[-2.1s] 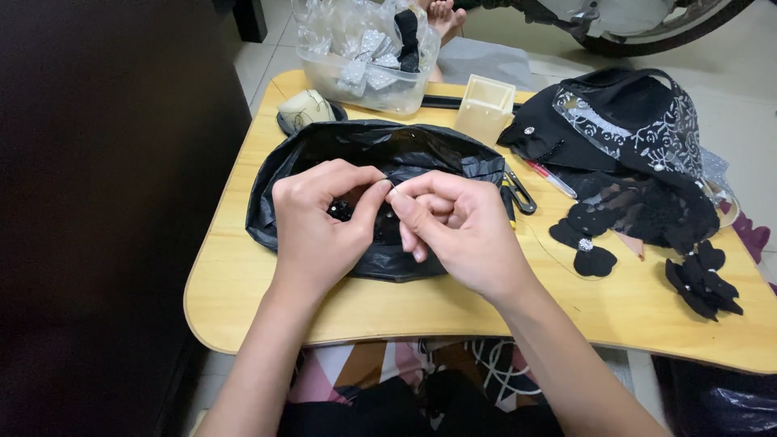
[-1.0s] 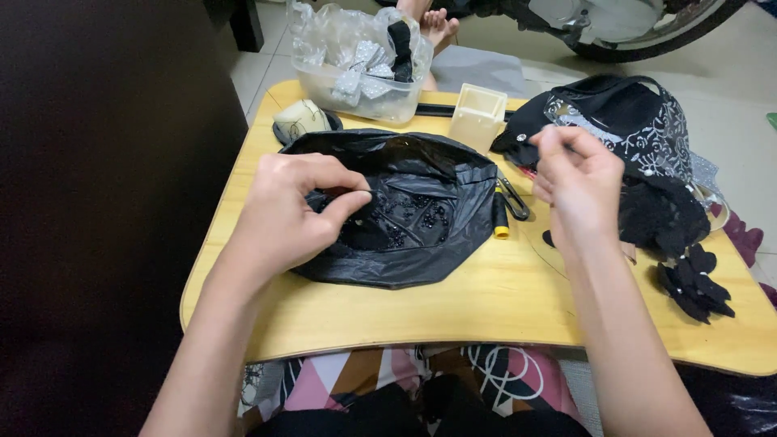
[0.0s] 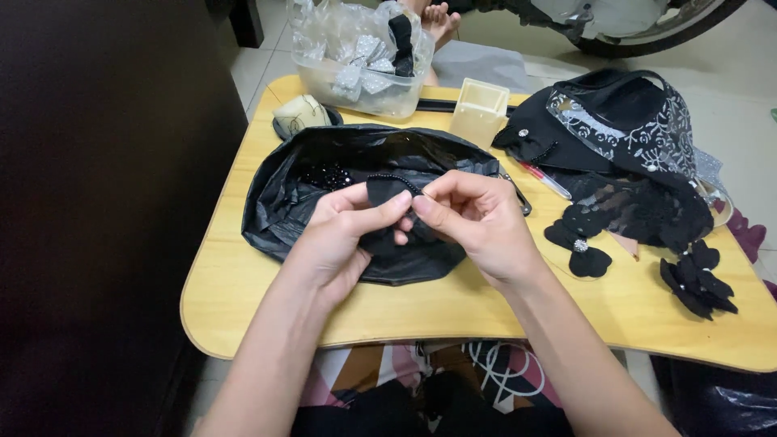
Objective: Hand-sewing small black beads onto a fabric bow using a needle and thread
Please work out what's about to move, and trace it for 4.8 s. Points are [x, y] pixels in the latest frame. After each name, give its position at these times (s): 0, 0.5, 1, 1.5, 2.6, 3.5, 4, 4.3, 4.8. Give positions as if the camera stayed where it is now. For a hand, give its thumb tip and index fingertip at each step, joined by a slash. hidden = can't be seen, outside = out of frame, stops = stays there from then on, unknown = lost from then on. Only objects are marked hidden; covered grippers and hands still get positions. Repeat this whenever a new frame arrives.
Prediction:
black fabric bow with rhinestone: [387, 214] [377, 214] [369, 212] [370, 203] [378, 211] [381, 212] [382, 211] [380, 210] [304, 193]
sewing needle with black thread: [418, 198] [409, 198] [404, 202] [402, 202] [415, 195] [413, 200] [411, 190] [401, 205] [636, 104]
left hand: [404, 202]/[405, 198] [396, 194]/[399, 201] [388, 194]/[395, 190] [395, 192]/[397, 195] [403, 198]/[402, 204] [407, 199]/[407, 206] [406, 195]/[410, 201] [414, 201]/[409, 201] [326, 198]/[321, 196]
right hand: [413, 202]/[416, 207] [407, 203]/[411, 211] [406, 208]/[410, 214] [403, 208]/[408, 216] [421, 184]/[417, 191] [419, 193]/[414, 192] [413, 193]/[411, 180] [401, 208]/[403, 202] [633, 110]/[619, 114]

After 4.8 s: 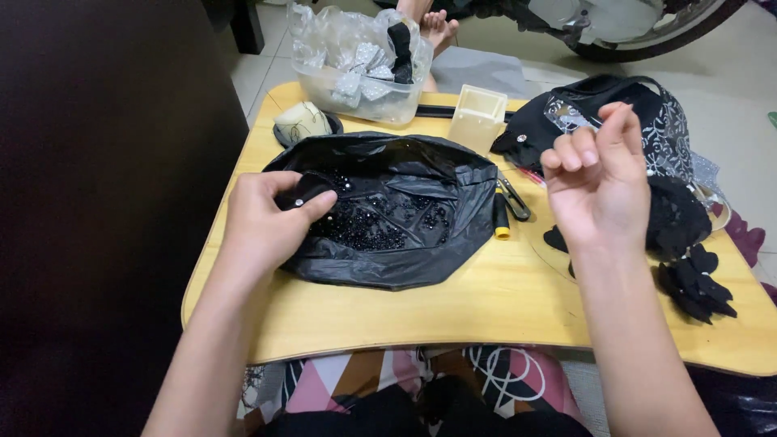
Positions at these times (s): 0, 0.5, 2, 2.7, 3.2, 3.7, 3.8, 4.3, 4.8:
black fabric bow with rhinestone: [302, 198] [336, 211] [386, 236] [379, 207] [264, 169] [366, 197] [371, 199] [396, 224] [400, 219]
sewing needle with black thread: [629, 107] [530, 136] [421, 212] [409, 191] [505, 196] [388, 182] [392, 179] [403, 184] [413, 181]
left hand: [324, 203]/[319, 201] [344, 187]/[359, 185] [408, 214]/[415, 223] [397, 183]/[391, 180] [273, 139]/[268, 146] [374, 160]/[368, 158] [377, 165]/[372, 165] [389, 172]/[396, 181] [375, 179]/[390, 188]
right hand: [626, 112]/[612, 116] [545, 137]/[534, 140] [426, 195]/[425, 200] [416, 200]/[416, 215] [518, 205]/[519, 215] [386, 198]/[387, 169] [392, 186]/[387, 181] [415, 191]/[409, 200] [421, 188]/[416, 197]

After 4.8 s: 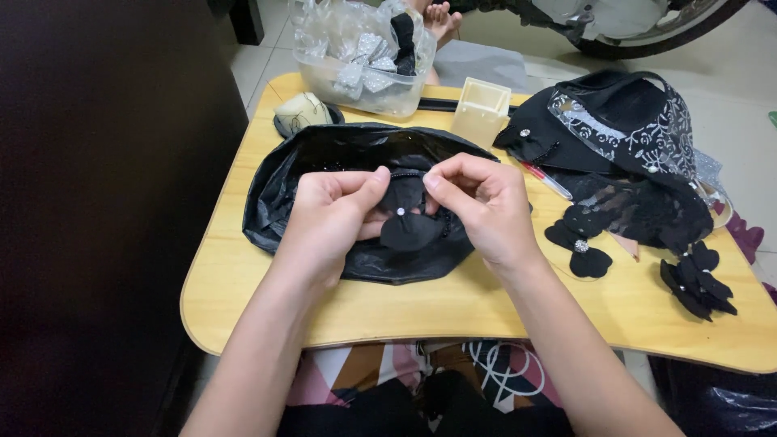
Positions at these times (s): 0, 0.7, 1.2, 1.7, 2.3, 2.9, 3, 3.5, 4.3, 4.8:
black fabric bow with rhinestone: [404, 212] [379, 228] [261, 216] [272, 223] [292, 244] [296, 247] stops
sewing needle with black thread: [419, 175] [421, 186] [489, 176] [527, 141] [387, 206] [391, 197] [375, 204] [363, 216] stops
left hand: [380, 172]/[395, 181] [396, 187]/[399, 184] [267, 177]/[272, 174] [277, 183]/[284, 181] [300, 206]/[303, 197] [299, 211]/[305, 206] stops
right hand: [426, 182]/[421, 191] [431, 194]/[424, 200] [501, 164]/[495, 173] [531, 142]/[526, 146] [407, 216]/[402, 213] [407, 206]/[400, 202] [395, 211]/[386, 207] [384, 222]/[375, 218] stops

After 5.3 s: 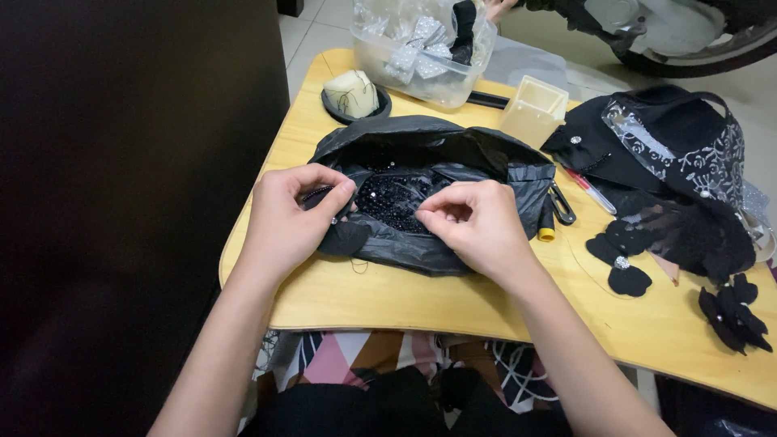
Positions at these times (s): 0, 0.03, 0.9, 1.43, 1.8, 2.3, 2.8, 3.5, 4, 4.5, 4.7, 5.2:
sewing needle with black thread: [406, 209] [404, 209] [415, 213] [416, 214] [413, 209] [425, 201] [427, 202] [424, 206] [433, 202] [428, 196] [420, 207] [420, 204]
left hand: [347, 191]/[354, 186] [347, 191]/[354, 187] [344, 190]/[353, 187] [345, 190]/[354, 185] [339, 167]/[355, 183] [334, 176]/[346, 173] stops
right hand: [430, 220]/[423, 215] [429, 218]/[422, 214] [435, 223]/[429, 217] [438, 227]/[429, 220] [430, 223]/[417, 204] [447, 217]/[439, 209] [451, 219]/[444, 212] [447, 222]/[437, 216] [450, 213]/[446, 206] [453, 212]/[450, 208] [445, 216]/[435, 214] [445, 216]/[437, 214]

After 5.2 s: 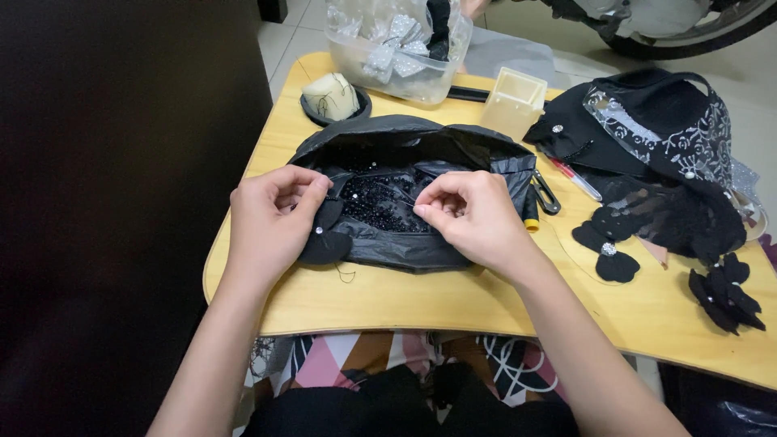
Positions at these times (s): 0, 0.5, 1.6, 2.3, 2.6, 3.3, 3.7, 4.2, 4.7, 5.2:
black fabric bow with rhinestone: [323, 232] [323, 232] [316, 237] [377, 218] [402, 211] hidden hidden hidden [514, 229] [532, 238]
sewing needle with black thread: [403, 203] [404, 205] [442, 150] [554, 144] [644, 128] [488, 165] [487, 182] [503, 187] [513, 179] [537, 186]
left hand: [320, 183]/[328, 188] [320, 184]/[328, 188] [451, 161]/[460, 156] [437, 191]/[436, 202] [417, 174]/[424, 190] [484, 191]/[486, 213] [481, 173]/[493, 176] [504, 222]/[506, 198] [502, 207]/[507, 194] [520, 211]/[523, 203]
right hand: [429, 213]/[420, 212] [429, 214]/[419, 215] [453, 166]/[456, 166] [569, 143]/[566, 148] [660, 123]/[642, 133] [491, 177]/[468, 173] [489, 190]/[482, 191] [512, 199]/[513, 207] [526, 186]/[521, 203] [548, 193]/[543, 192]

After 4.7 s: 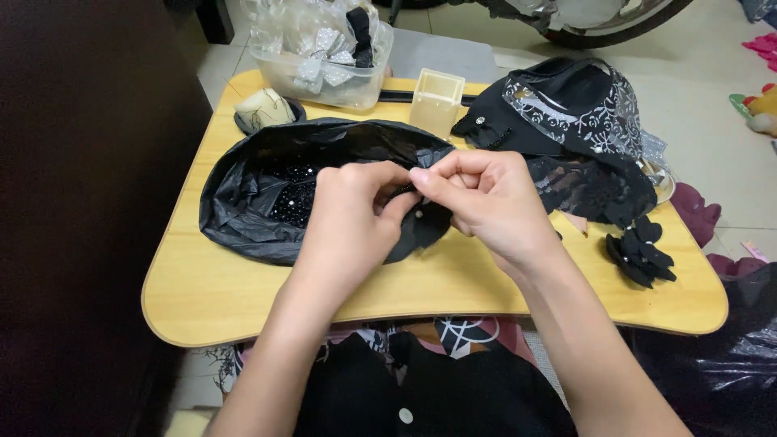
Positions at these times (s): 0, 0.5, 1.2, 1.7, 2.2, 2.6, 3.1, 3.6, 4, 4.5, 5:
black fabric bow with rhinestone: [420, 218] [431, 225] [432, 230] [421, 233] [374, 233] [150, 192] [43, 184] [287, 209] [206, 199] [205, 192] [324, 186]
sewing needle with black thread: [412, 172] [431, 177] [431, 179] [417, 180] [361, 184] [366, 154] [409, 154] [288, 166] [338, 134] [476, 100] [367, 132]
left hand: [406, 199]/[410, 187] [417, 201]/[421, 193] [417, 191]/[423, 196] [407, 192]/[415, 201] [355, 190]/[362, 193] [135, 157]/[138, 164] [61, 155]/[79, 154] [278, 170]/[291, 172] [190, 164]/[200, 159] [180, 163]/[185, 154] [289, 146]/[298, 141]
right hand: [424, 178]/[422, 194] [440, 182]/[437, 181] [441, 184]/[440, 184] [425, 187]/[425, 181] [363, 194]/[369, 180] [370, 159]/[371, 168] [412, 159]/[411, 168] [296, 175]/[276, 185] [346, 137]/[337, 155] [478, 101]/[452, 107] [377, 134]/[364, 134]

